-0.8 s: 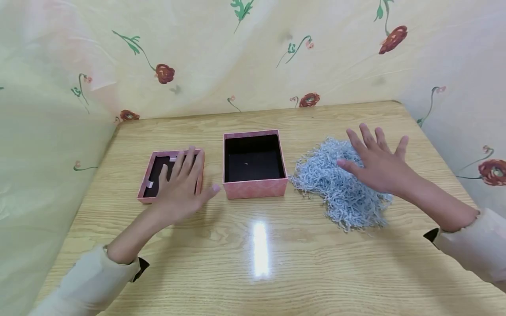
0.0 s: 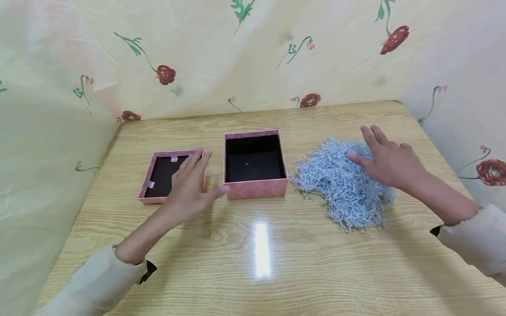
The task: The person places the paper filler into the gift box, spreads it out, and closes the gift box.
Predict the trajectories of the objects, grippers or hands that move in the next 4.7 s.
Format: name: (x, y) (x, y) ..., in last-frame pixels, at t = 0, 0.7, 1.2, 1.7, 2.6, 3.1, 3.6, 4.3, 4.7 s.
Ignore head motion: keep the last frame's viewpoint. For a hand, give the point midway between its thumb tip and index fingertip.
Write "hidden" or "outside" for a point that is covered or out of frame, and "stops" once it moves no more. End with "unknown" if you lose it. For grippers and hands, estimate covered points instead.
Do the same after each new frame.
light blue shredded paper filler: (343, 182) (343, 182) (343, 182) (343, 182) (343, 182) (342, 181) (341, 182) (354, 160) (362, 148)
left hand: (228, 169) (233, 169) (237, 167) (242, 165) stops
right hand: (365, 141) (364, 143) (362, 146) (360, 150) (350, 161) (346, 168) (350, 169) (373, 141) (380, 135)

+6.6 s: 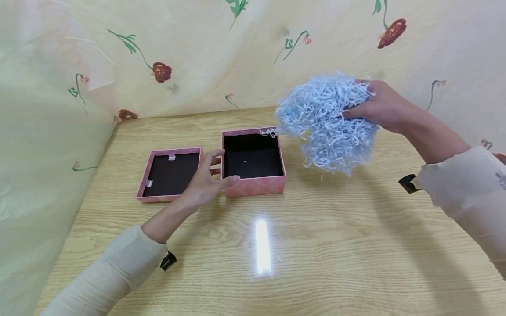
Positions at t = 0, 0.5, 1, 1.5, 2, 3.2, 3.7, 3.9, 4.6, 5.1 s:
light blue shredded paper filler: (328, 120) (315, 110) (287, 117) (264, 132) (251, 142) (250, 147) (250, 151) (250, 150) (248, 154) (248, 154)
right hand: (346, 104) (332, 95) (299, 101) (276, 114) (257, 127) (245, 156) (246, 163) (246, 162) (247, 144) (242, 151)

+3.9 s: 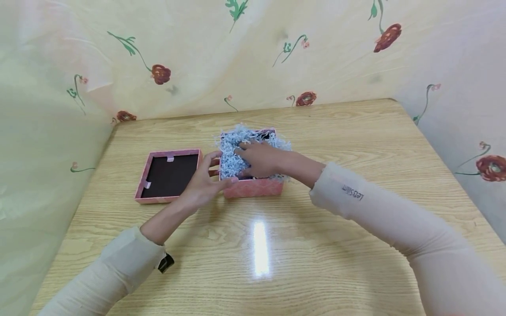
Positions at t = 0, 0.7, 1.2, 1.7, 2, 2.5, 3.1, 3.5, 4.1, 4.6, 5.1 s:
light blue shredded paper filler: (249, 152) (247, 155) (247, 155) (247, 157) (248, 158) (249, 158) (249, 159) (247, 159) (246, 159) (247, 163) (247, 163)
right hand: (244, 163) (246, 145) (241, 152) unknown

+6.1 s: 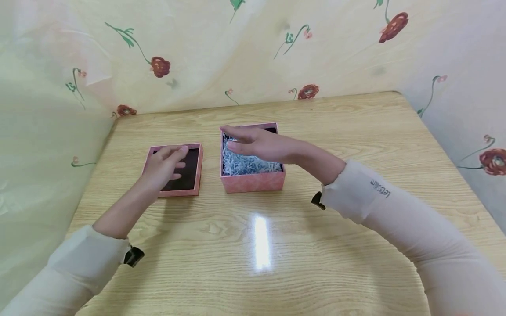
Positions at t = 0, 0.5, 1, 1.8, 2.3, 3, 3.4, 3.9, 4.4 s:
pink gift box lid with ribbon: (172, 170) (172, 170) (172, 170) (172, 170) (169, 170) (170, 169) (170, 169) (168, 168) (164, 160)
left hand: (194, 146) (161, 145) (142, 151) (144, 156) (147, 160) (154, 164) (155, 166) (154, 163) (149, 156)
right hand: (232, 136) (218, 139) (202, 146) (193, 175) (198, 165) (189, 175) (188, 176) (185, 173) (182, 165)

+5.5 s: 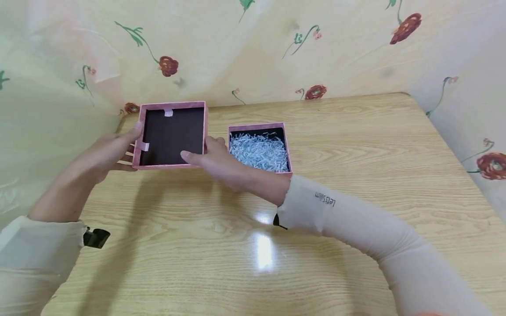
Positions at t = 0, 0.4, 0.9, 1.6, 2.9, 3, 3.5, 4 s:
pink gift box lid with ribbon: (172, 135) (192, 128) (227, 121) (257, 118) (253, 113) (253, 113) stops
left hand: (152, 134) (172, 124) (207, 124) (239, 128) (226, 118) (226, 114) stops
right hand: (190, 146) (213, 141) (253, 135) (297, 131) (301, 116) stops

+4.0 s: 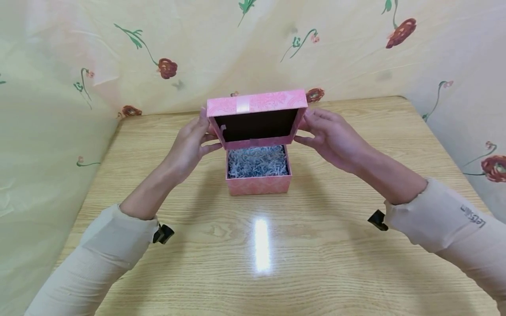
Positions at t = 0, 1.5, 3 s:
pink gift box lid with ribbon: (257, 118) (260, 134) (259, 148)
left hand: (224, 113) (230, 144) (232, 160)
right hand: (303, 116) (306, 135) (303, 153)

